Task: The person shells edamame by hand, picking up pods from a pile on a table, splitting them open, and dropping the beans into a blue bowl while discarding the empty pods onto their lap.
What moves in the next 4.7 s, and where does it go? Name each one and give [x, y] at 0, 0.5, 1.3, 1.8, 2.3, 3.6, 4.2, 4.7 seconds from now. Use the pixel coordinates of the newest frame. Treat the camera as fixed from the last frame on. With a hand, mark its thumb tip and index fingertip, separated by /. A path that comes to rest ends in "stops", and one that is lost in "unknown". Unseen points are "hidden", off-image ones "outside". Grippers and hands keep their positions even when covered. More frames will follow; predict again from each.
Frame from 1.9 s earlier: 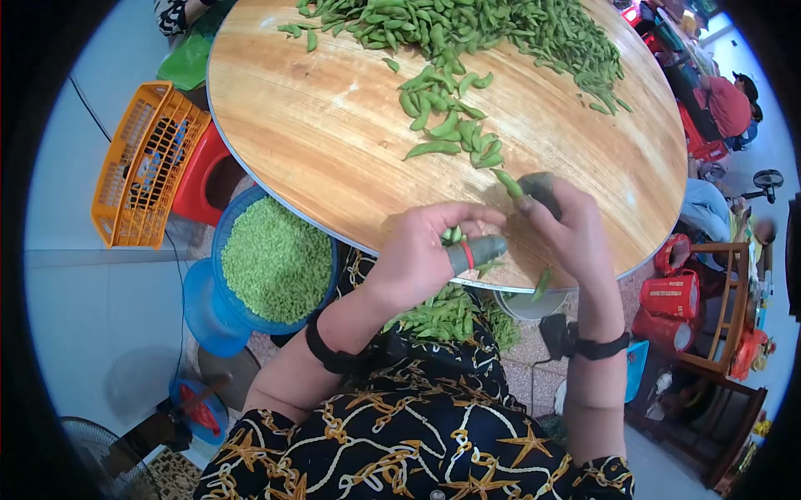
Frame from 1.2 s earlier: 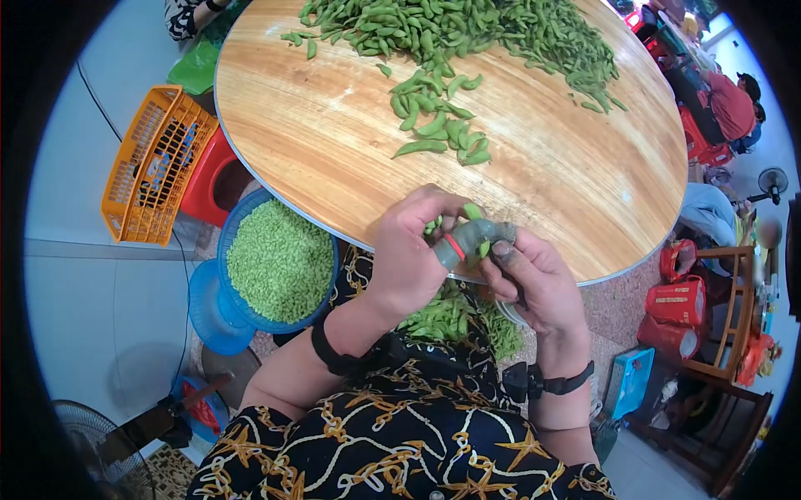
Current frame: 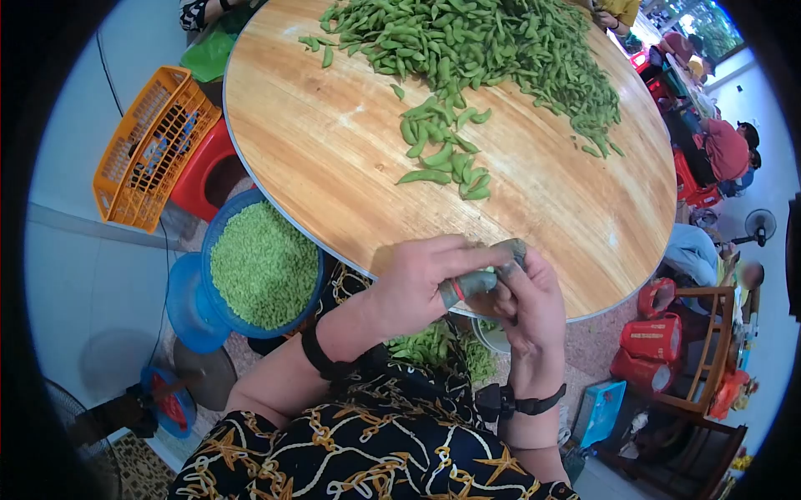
green edamame pod: [476, 194] [476, 194] [476, 194] [476, 194] [475, 194] [473, 273] [442, 236] hidden
green edamame pod: hidden hidden hidden hidden hidden [478, 182] [475, 183] [480, 251]
left hand: [481, 281]/[501, 255] [456, 239]/[458, 221] [442, 227]/[449, 220] [462, 219]/[473, 226] [450, 247]/[455, 230] [468, 261]/[470, 262] [428, 243]/[452, 228] [465, 261]/[471, 246]
right hand: [502, 255]/[492, 259] [478, 233]/[475, 244] [493, 202]/[511, 194] [512, 205]/[511, 201] [490, 208]/[504, 199] [483, 272]/[473, 288] [484, 188]/[493, 177] [482, 267]/[480, 278]

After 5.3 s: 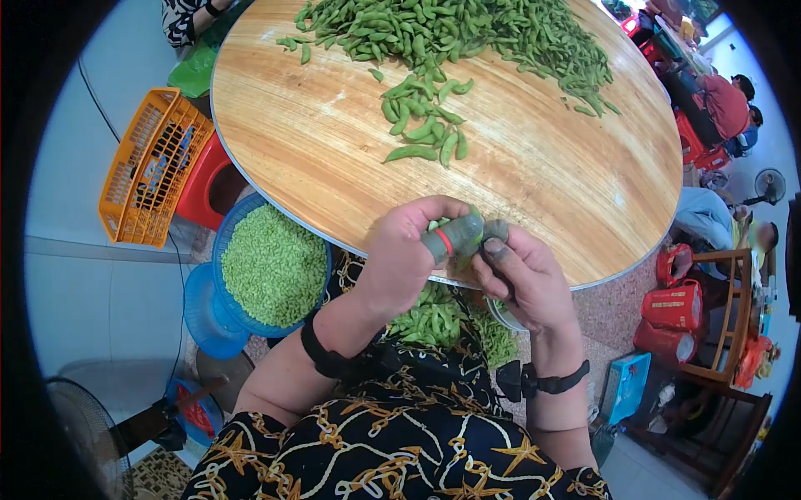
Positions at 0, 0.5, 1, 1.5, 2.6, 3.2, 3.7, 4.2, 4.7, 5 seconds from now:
green edamame pod: [474, 219] [460, 210] hidden hidden hidden hidden hidden hidden hidden hidden
green edamame pod: [462, 145] [462, 145] [462, 145] hidden [459, 222] [440, 236] [420, 187] hidden hidden hidden
green edamame pod: hidden hidden hidden hidden [451, 132] [451, 132] [451, 132] [451, 132] [469, 169] [450, 223]
handful of shelled beans: [437, 225] [428, 219] [416, 223] [410, 209] [429, 229] [405, 215] [386, 204] [384, 186] [407, 206] hidden
left hand: [465, 224]/[472, 217] [456, 218]/[457, 207] [450, 234]/[461, 219] [441, 205]/[449, 184] [464, 229]/[468, 224] [427, 213]/[442, 211] [421, 205]/[421, 197] [405, 192]/[419, 171] [444, 211]/[450, 185] [437, 210]/[445, 203]
right hand: [492, 240]/[482, 263] [483, 222]/[472, 235] [477, 158]/[492, 154] [481, 168]/[493, 164] [489, 245]/[477, 263] [460, 234]/[441, 246] [430, 210]/[419, 223] [461, 113]/[460, 107] [481, 180]/[476, 173] [474, 223]/[458, 247]

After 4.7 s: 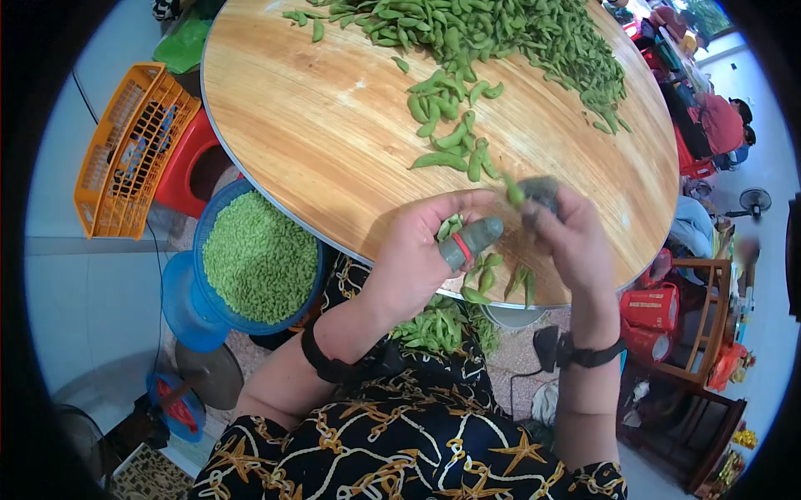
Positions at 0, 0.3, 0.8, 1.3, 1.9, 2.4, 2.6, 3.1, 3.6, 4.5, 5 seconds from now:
green edamame pod: [513, 191] [497, 251] [505, 271] [500, 227] [480, 257] [479, 250] [482, 267] [485, 234] [486, 251] hidden hidden
green edamame pod: [488, 164] [488, 164] [488, 164] [488, 164] [488, 164] [488, 164] [488, 164] [488, 164] [490, 168] [498, 241] [495, 233]
handful of shelled beans: [449, 227] hidden hidden hidden [439, 231] [443, 225] [449, 239] [447, 240] [439, 242] [457, 234] [458, 239]
left hand: [492, 239]/[495, 208] [485, 237]/[491, 229] [496, 257]/[495, 252] [501, 252]/[499, 226] [482, 238]/[482, 227] [482, 228]/[476, 229] [488, 238]/[482, 238] [490, 246]/[486, 230] [471, 247]/[482, 228] [491, 238]/[494, 222] [497, 238]/[491, 229]
right hand: [524, 204]/[516, 194] [520, 253]/[500, 274] [522, 269]/[509, 288] [501, 256]/[502, 254] [496, 246]/[488, 258] [495, 248]/[486, 270] [498, 250]/[486, 269] [504, 251]/[508, 247] [506, 183]/[514, 176] [536, 254]/[510, 264] [526, 263]/[509, 276]

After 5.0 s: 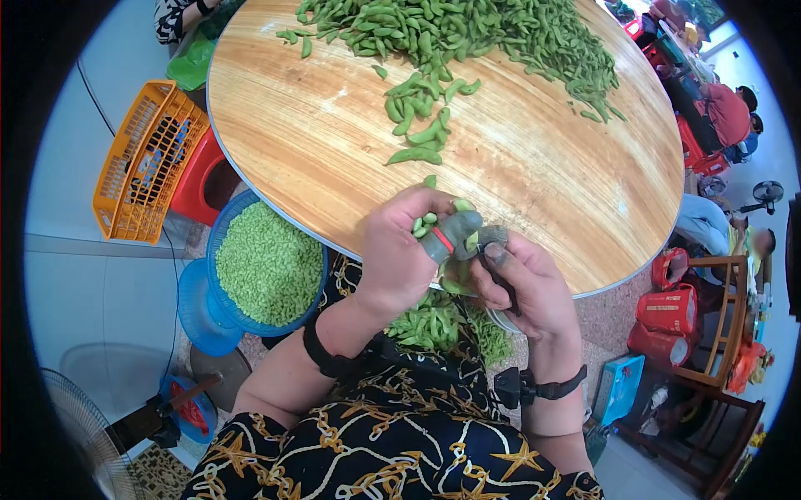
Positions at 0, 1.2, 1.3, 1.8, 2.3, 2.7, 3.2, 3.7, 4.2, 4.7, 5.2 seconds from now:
green edamame pod: [467, 220] [473, 234] [469, 237] [449, 253] hidden hidden hidden hidden hidden hidden hidden
green edamame pod: [429, 182] [429, 182] [429, 182] [429, 182] [429, 182] [420, 199] [442, 240] [460, 273] [428, 220] hidden hidden
long green edamame pod: [414, 155] [414, 155] [414, 155] [414, 155] [414, 155] [414, 155] [414, 155] [414, 155] [414, 155] [427, 171] [432, 221]
handful of shelled beans: [424, 225] [439, 233] [436, 231] [421, 225] [224, 225] hidden hidden hidden hidden hidden hidden
left hand: [463, 222]/[458, 215] [478, 241]/[485, 187] [473, 259]/[495, 219] [447, 235]/[454, 220] [238, 218]/[241, 203] [298, 242]/[294, 202] [440, 235]/[446, 226] [467, 270]/[468, 270] [416, 230]/[430, 210] [413, 253]/[429, 222] [424, 216]/[424, 209]
right hand: [493, 246]/[475, 260] [489, 215]/[482, 222] [495, 215]/[483, 225] [464, 222]/[462, 226] [434, 216]/[447, 214] [432, 213]/[439, 213] [475, 247]/[458, 263] [476, 265]/[463, 277] [453, 234]/[451, 240] [452, 181]/[457, 171] [466, 247]/[447, 265]

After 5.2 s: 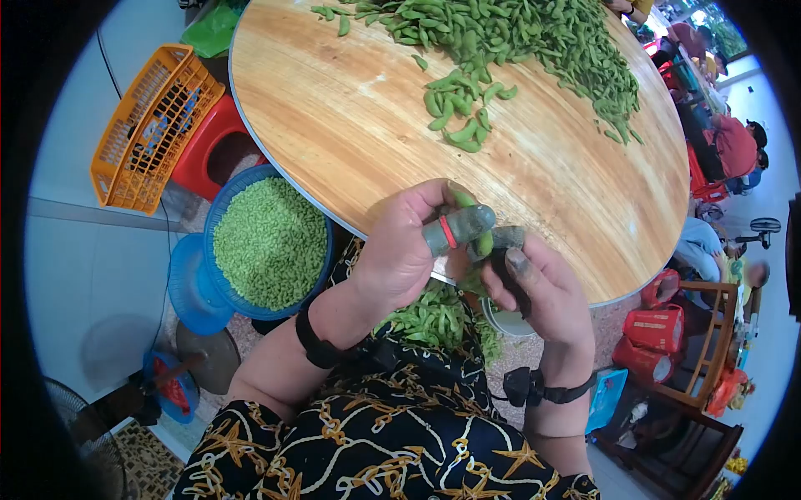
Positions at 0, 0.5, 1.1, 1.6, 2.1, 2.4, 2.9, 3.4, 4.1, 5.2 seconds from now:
long green edamame pod: [474, 221] [498, 240] [491, 219] [505, 270] [468, 235] [455, 230] [491, 188] [479, 179] [490, 222] hidden
green edamame pod: hidden hidden hidden hidden hidden hidden hidden hidden [504, 143] [486, 214]
left hand: [477, 217]/[472, 210] [507, 251]/[499, 242] [488, 224]/[500, 195] [483, 255]/[499, 234] [460, 218]/[466, 201] [458, 223]/[461, 203] [456, 187]/[468, 179] [472, 209]/[473, 196] [483, 233]/[469, 236] [473, 209]/[479, 198]
right hand: [509, 251]/[487, 267] [513, 260]/[505, 283] [508, 239]/[497, 247] [512, 222]/[499, 225] [493, 206]/[487, 214] [480, 208]/[486, 218] [521, 164]/[516, 173] [509, 143]/[502, 155] [508, 222]/[513, 222] [517, 215]/[496, 239]

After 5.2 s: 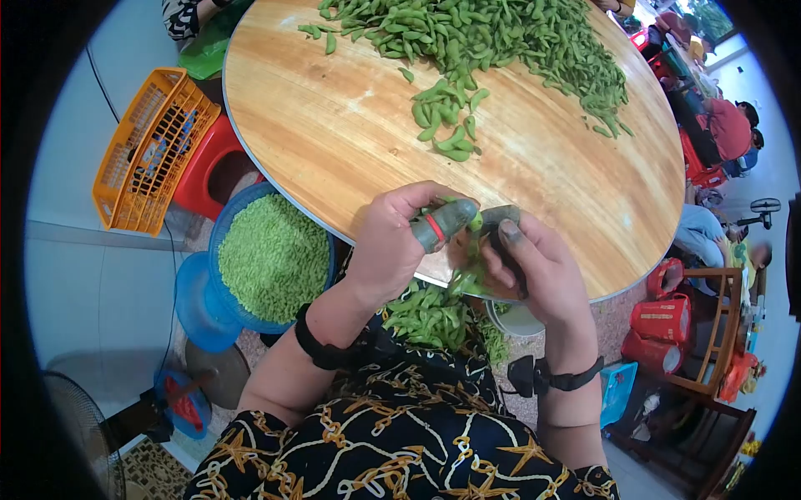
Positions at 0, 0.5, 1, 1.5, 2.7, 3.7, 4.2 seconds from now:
green edamame pod: [472, 220] [470, 215] [451, 200] hidden hidden hidden hidden
green edamame pod: [454, 154] [454, 154] [454, 154] [454, 154] [490, 188] [475, 244] [473, 231]
handful of shelled beans: hidden hidden [428, 219] [422, 214] hidden [430, 228] [445, 233]
left hand: [461, 216]/[467, 205] [471, 228]/[473, 224] [459, 232]/[469, 203] [437, 224]/[460, 203] [453, 213]/[464, 198] [468, 226]/[468, 223] [478, 244]/[476, 231]
right hand: [504, 219]/[485, 243] [492, 234]/[480, 255] [481, 218]/[470, 226] [483, 172]/[482, 160] [494, 229]/[496, 215] [494, 246]/[483, 267] [488, 243]/[476, 256]

